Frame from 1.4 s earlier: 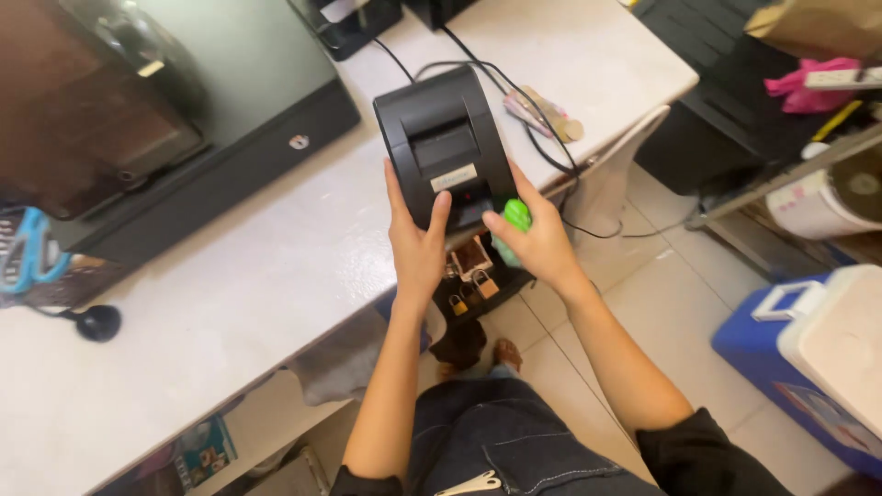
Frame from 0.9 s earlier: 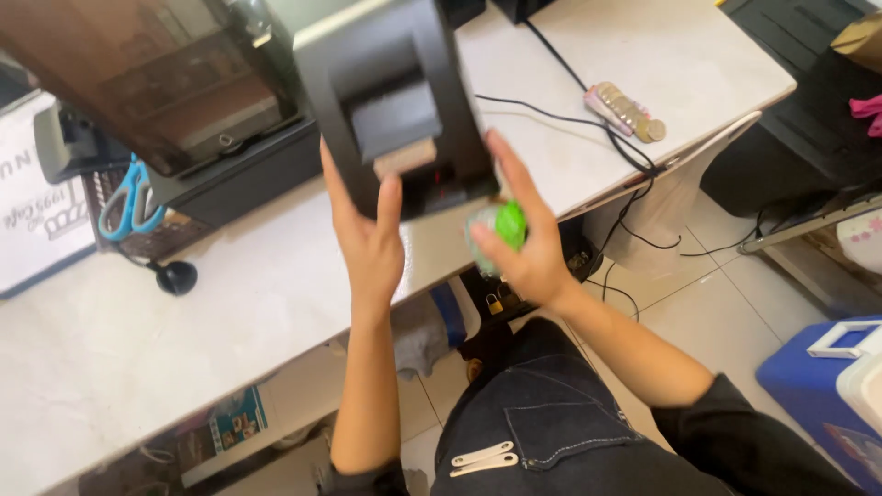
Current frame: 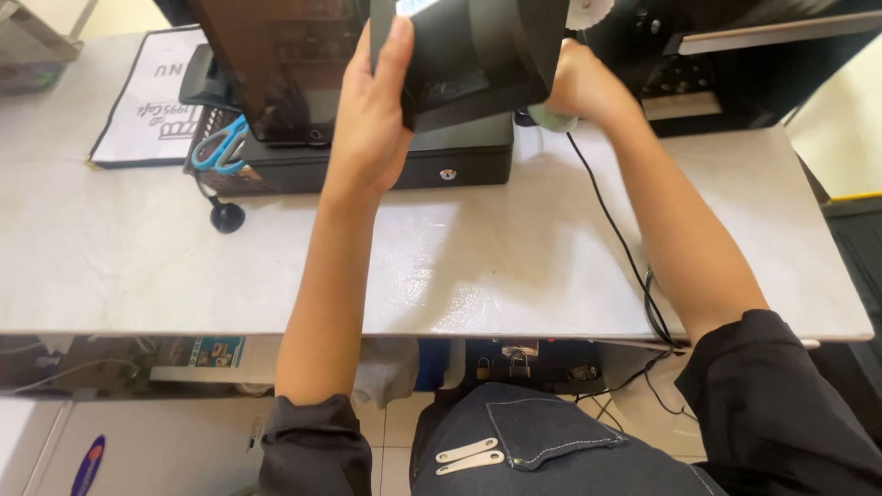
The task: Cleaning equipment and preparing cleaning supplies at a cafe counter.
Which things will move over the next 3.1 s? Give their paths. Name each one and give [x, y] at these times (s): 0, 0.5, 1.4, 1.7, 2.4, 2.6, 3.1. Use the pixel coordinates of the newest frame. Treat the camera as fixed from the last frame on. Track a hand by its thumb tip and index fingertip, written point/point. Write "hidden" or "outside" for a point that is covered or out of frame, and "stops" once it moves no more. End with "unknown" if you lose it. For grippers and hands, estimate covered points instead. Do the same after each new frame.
black receipt printer: [469, 52] [474, 70] [474, 72] [428, 109] stops
small spray bottle with green top: [554, 114] [548, 66] [594, 160] [636, 217] [535, 251] [482, 239] [289, 491]
left hand: [397, 30]/outside [448, 108]/[416, 67] [463, 79]/[413, 48] [495, 103]/[519, 64] [447, 231]/[458, 209] [383, 284]/[389, 270] outside/[258, 480]
right hand: [534, 82]/[544, 74] [532, 41]/[525, 45] [569, 151]/[576, 126] [614, 200]/[612, 192] [523, 266]/[542, 220] [475, 258]/[485, 226] [299, 456]/[282, 431]

